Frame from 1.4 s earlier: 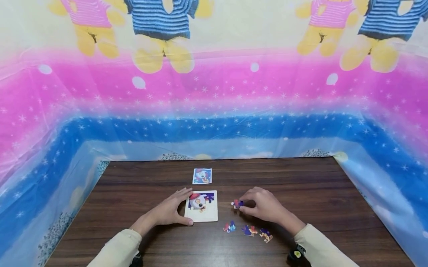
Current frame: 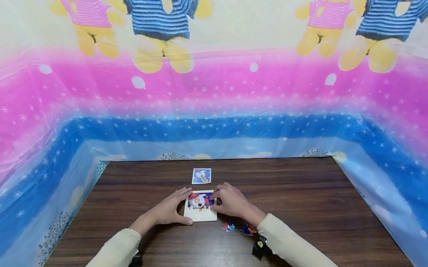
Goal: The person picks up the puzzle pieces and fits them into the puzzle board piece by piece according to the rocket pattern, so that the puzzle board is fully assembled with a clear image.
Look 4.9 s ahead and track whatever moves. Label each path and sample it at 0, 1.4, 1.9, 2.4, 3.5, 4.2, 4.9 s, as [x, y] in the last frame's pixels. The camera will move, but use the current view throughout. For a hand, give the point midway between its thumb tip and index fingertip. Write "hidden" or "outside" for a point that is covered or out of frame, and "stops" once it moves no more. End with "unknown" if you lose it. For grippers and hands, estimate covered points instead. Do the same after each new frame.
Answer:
light blue and red puzzle piece: [228, 227] [228, 227] [228, 227] [228, 227] [230, 221] [211, 205] [193, 209]
right hand: [207, 201] [208, 199] [224, 209] [226, 220] [226, 217] [209, 203] [192, 205]

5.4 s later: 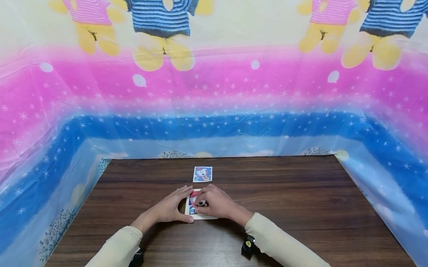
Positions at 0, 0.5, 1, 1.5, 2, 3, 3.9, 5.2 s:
indigo and orange puzzle piece: [249, 229] [249, 229] [249, 229] [249, 229] [249, 229] [249, 227] [230, 212] [200, 211]
right hand: [192, 205] [190, 205] [191, 204] [218, 193] [241, 206] [244, 223] [227, 207] [199, 207]

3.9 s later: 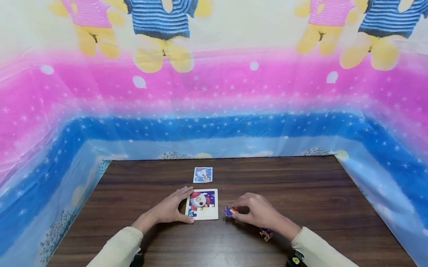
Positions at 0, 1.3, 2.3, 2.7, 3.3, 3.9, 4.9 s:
indigo and orange puzzle piece: [230, 212] [200, 211] stops
right hand: [227, 208] [199, 208] [224, 201] [247, 208] [260, 220] [259, 225] [256, 226]

